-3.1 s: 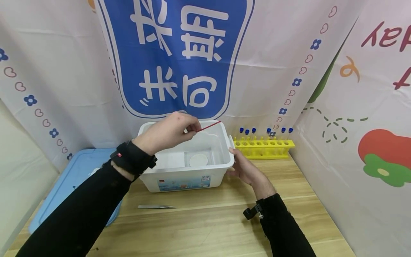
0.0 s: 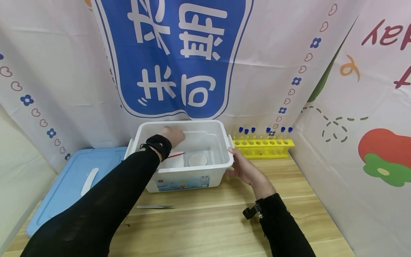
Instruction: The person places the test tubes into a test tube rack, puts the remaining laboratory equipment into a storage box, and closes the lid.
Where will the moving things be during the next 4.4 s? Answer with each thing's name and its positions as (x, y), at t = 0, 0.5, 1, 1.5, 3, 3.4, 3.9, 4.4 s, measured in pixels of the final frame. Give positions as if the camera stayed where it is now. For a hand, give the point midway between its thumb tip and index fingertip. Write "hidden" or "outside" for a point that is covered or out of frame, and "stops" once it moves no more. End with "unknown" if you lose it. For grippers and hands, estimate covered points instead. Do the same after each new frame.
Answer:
left hand: (169, 140) (169, 137) (166, 133) (161, 133) (165, 173) (170, 186) (174, 199) (169, 207)

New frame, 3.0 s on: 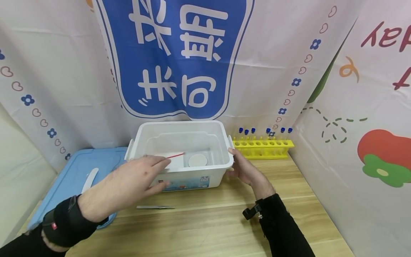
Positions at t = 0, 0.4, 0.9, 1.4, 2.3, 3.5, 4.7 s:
metal tweezers: (155, 207) (155, 207) (155, 207) (155, 207) (165, 206) (173, 196) (181, 163)
left hand: (165, 174) (171, 186) (174, 199) (169, 207) (150, 204) (161, 198) (169, 167)

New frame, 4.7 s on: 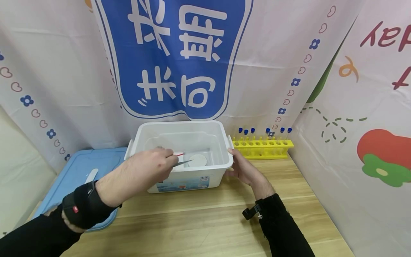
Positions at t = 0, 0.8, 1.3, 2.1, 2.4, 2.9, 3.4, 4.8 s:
metal tweezers: (179, 163) (190, 137) (194, 131) (191, 139) (189, 143) (184, 152) (177, 163) (177, 166)
left hand: (168, 167) (182, 140) (184, 134) (188, 140) (185, 144) (181, 153) (173, 160) (175, 142)

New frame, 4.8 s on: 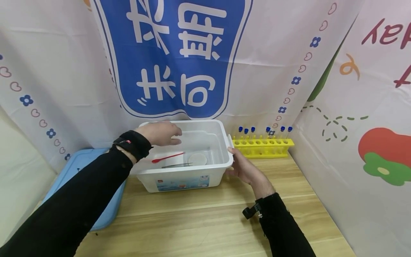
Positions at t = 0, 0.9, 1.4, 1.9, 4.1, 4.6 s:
left hand: (175, 141) (152, 128) (133, 129) (113, 137) unknown

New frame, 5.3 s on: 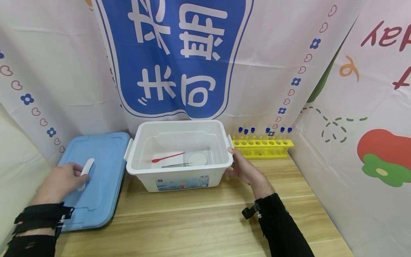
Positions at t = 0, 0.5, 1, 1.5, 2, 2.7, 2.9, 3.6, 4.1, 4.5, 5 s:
blue lid with white handle: (85, 176) (83, 170) (81, 164) (79, 155) (80, 138) (96, 118) (102, 114) (110, 106) (124, 107) (142, 115) (160, 123)
white plastic storage box: (179, 156) (179, 156) (179, 156) (178, 157) (172, 158) (169, 157) (168, 161) stops
left hand: (78, 175) (74, 170) (70, 163) (66, 154) (66, 137) (83, 118) (90, 115) (105, 107) (117, 109) (129, 116) (149, 121)

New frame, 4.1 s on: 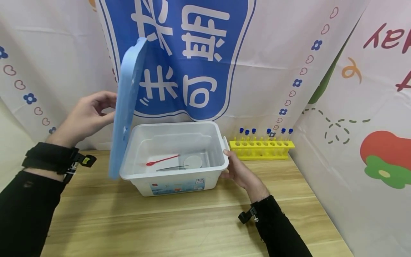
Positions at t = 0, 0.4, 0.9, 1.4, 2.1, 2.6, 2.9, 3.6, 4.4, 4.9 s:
blue lid with white handle: (127, 107) (144, 116) (162, 123) (173, 135) (176, 143) (176, 147) stops
left hand: (119, 109) (131, 116) (151, 121) (164, 129) (171, 138) (173, 142) (171, 140) (147, 131) (122, 135) (115, 139)

